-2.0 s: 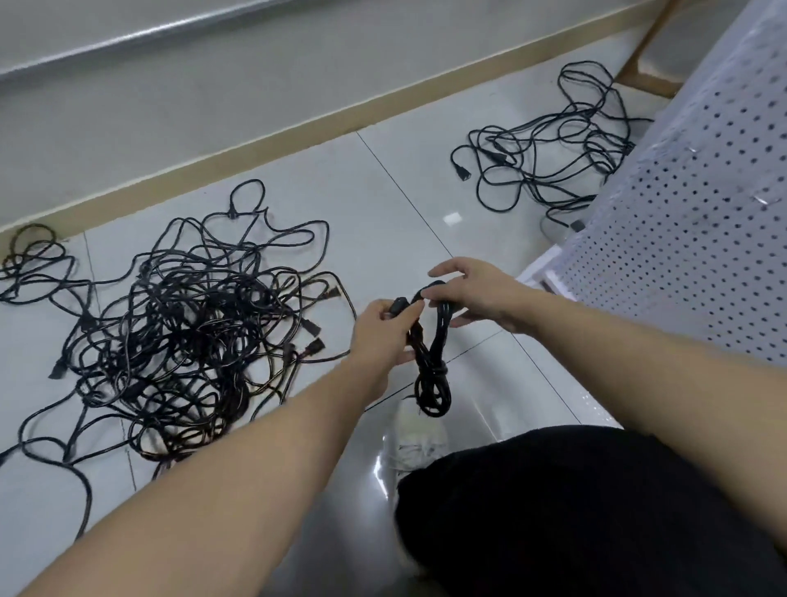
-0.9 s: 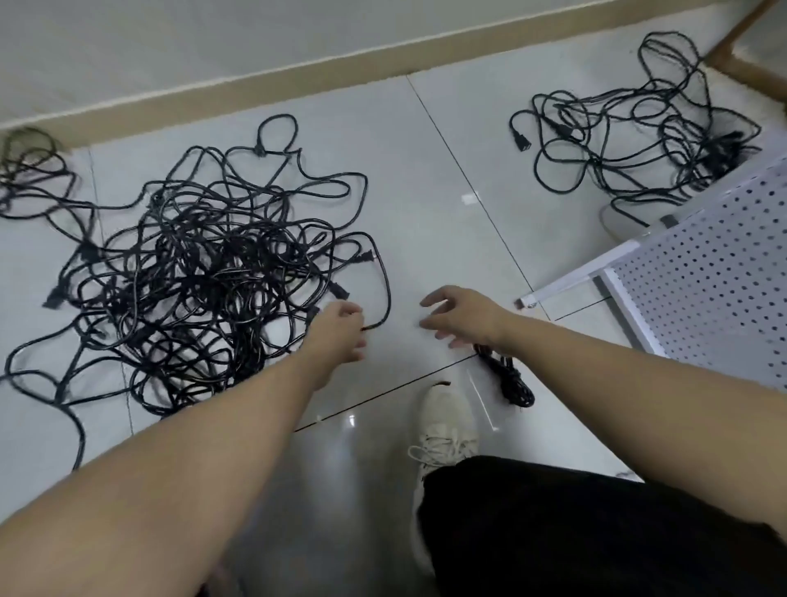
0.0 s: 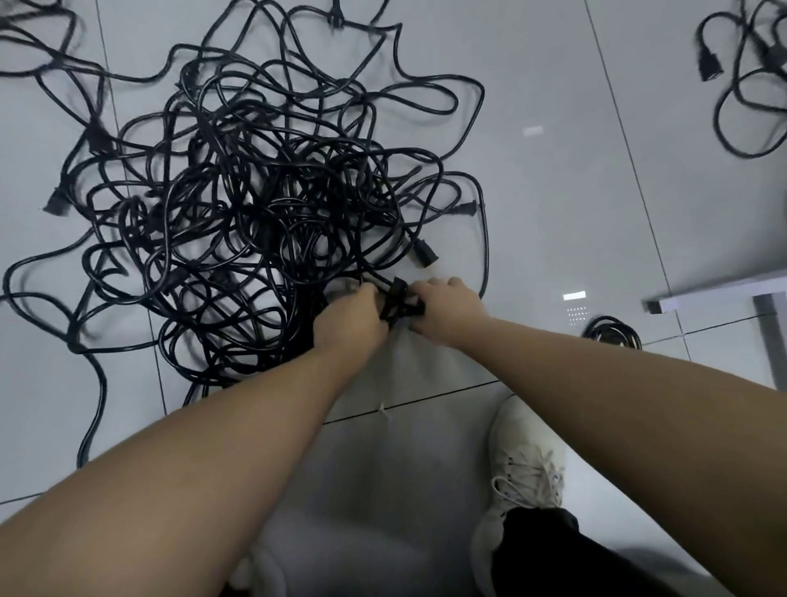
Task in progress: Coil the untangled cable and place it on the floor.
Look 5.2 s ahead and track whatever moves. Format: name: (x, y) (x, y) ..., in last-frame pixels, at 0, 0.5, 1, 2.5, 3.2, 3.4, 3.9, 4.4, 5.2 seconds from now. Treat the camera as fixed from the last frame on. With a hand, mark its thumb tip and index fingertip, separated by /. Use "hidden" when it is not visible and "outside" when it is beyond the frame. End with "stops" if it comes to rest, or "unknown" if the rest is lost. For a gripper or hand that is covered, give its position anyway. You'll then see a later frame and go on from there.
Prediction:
long black power cable: (393, 304) (457, 347) hidden hidden hidden hidden hidden hidden hidden
left hand: (381, 315)/(375, 302) (457, 324)/(473, 312) unknown
right hand: (410, 319)/(408, 294) (461, 319)/(445, 317) unknown

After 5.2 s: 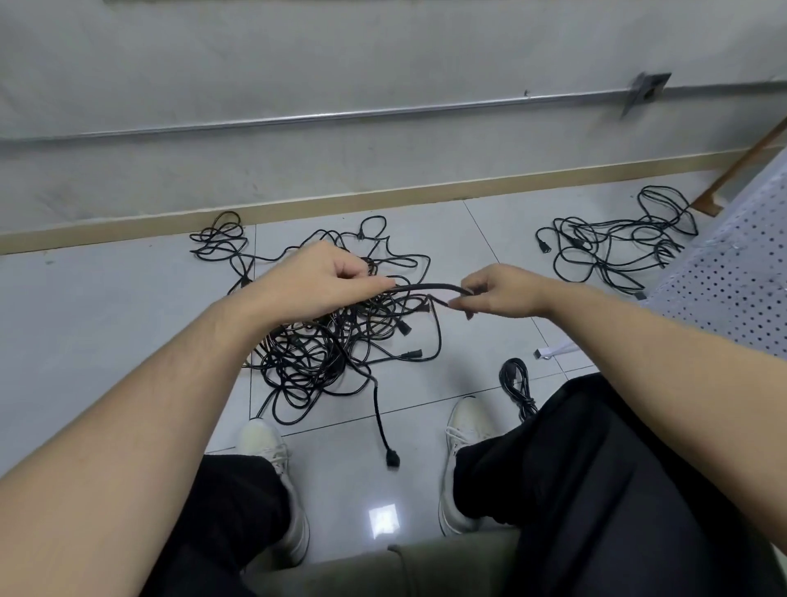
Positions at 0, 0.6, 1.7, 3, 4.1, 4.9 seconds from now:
long black power cable: (428, 287) (387, 268) (397, 268) (395, 272) (385, 281) (365, 280)
left hand: (395, 283)/(332, 293) (387, 276)/(374, 290) (401, 240)/(410, 283) (393, 254)/(387, 288) (391, 260)/(395, 283) (332, 262)/(329, 287)
right hand: (449, 304)/(471, 316) (402, 275)/(421, 285) (399, 258)/(424, 284) (389, 283)/(425, 291) (392, 282)/(413, 291) (406, 259)/(422, 287)

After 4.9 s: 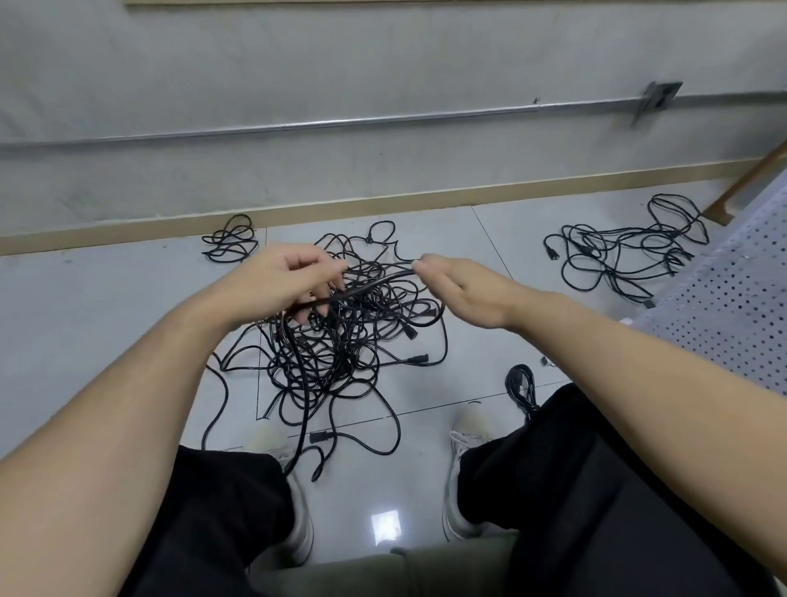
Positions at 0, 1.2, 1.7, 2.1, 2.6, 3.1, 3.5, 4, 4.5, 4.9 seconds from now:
long black power cable: (375, 283) (406, 276) (370, 309) (392, 276) (365, 284) (399, 301) (376, 267) (411, 292) (371, 275) (407, 304)
left hand: (344, 265)/(340, 289) (395, 264)/(369, 294) (310, 280)/(285, 300) (401, 265)/(391, 309) (310, 249)/(261, 280) (394, 292)/(365, 313) (323, 246)/(308, 281) (406, 269)/(353, 288) (315, 263)/(308, 294) (399, 292)/(356, 309)
right hand: (416, 263)/(430, 291) (391, 297)/(421, 307) (420, 294)/(458, 299) (385, 284)/(407, 304) (418, 305)/(457, 310) (388, 316)/(404, 303) (421, 276)/(435, 307) (400, 347)/(442, 333) (415, 283)/(449, 297) (391, 334)/(408, 331)

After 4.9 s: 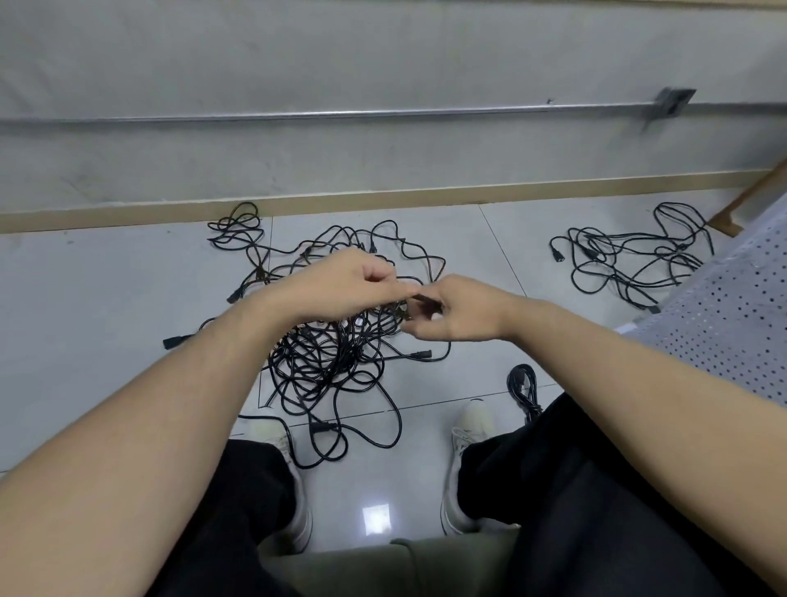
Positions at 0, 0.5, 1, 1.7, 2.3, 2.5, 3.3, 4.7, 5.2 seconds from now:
long black power cable: (423, 298) (384, 306) (410, 281) (413, 276) (405, 254) (419, 288) (394, 303) (408, 300) (427, 248)
left hand: (417, 285)/(374, 300) (346, 279)/(308, 309) (417, 268)/(385, 294) (397, 281)/(389, 292) (372, 286)/(347, 290) (412, 281)/(406, 301) (359, 264)/(360, 271) (402, 281)/(398, 301) (379, 248)/(368, 281)
right hand: (405, 327)/(423, 325) (443, 258)/(470, 289) (404, 285)/(440, 311) (418, 283)/(447, 295) (438, 275)/(468, 300) (416, 299)/(447, 304) (439, 292)/(455, 304) (419, 305)/(431, 317) (441, 297)/(446, 317)

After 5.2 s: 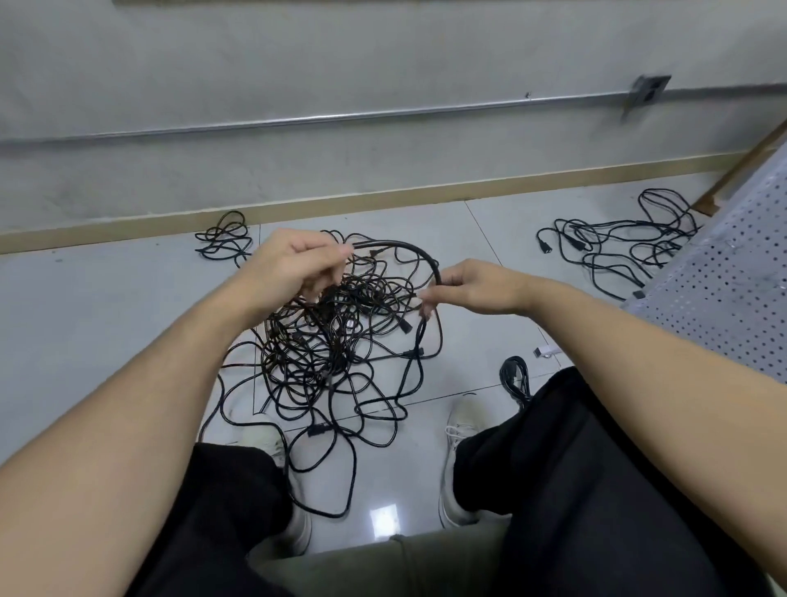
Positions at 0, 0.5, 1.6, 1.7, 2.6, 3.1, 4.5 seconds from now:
long black power cable: (400, 245) (418, 283) (395, 250) (388, 256) (395, 279) (379, 249) (391, 294)
left hand: (350, 247)/(341, 280) (413, 253)/(372, 287) (359, 234)/(371, 228) (325, 224)/(333, 220) (371, 241)/(381, 229) (350, 233)/(384, 249) (355, 269)/(333, 288)
right hand: (419, 293)/(425, 312) (400, 321)/(435, 325) (438, 271)/(429, 269) (455, 261)/(452, 265) (438, 264)/(443, 272) (402, 267)/(401, 273) (433, 301)/(447, 317)

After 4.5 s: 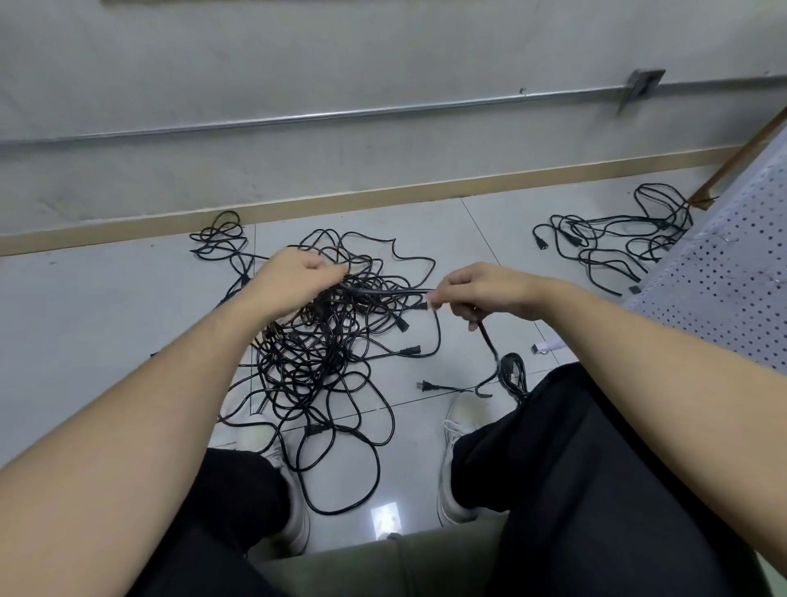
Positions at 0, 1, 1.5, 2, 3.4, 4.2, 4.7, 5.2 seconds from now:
long black power cable: (384, 292) (393, 293) (403, 213) (398, 290) (434, 288) (351, 273) (353, 284) (385, 273)
left hand: (348, 267)/(325, 287) (353, 269)/(362, 272) (336, 208)/(348, 228) (399, 304)/(400, 305) (430, 314)/(438, 284) (355, 239)/(356, 207) (302, 257)/(322, 227) (405, 281)/(393, 285)
right hand: (426, 298)/(441, 314) (416, 289)/(427, 299) (415, 301)/(425, 313) (400, 294)/(393, 295) (444, 190)/(457, 223) (353, 331)/(356, 336) (401, 279)/(417, 296) (396, 273)/(410, 288)

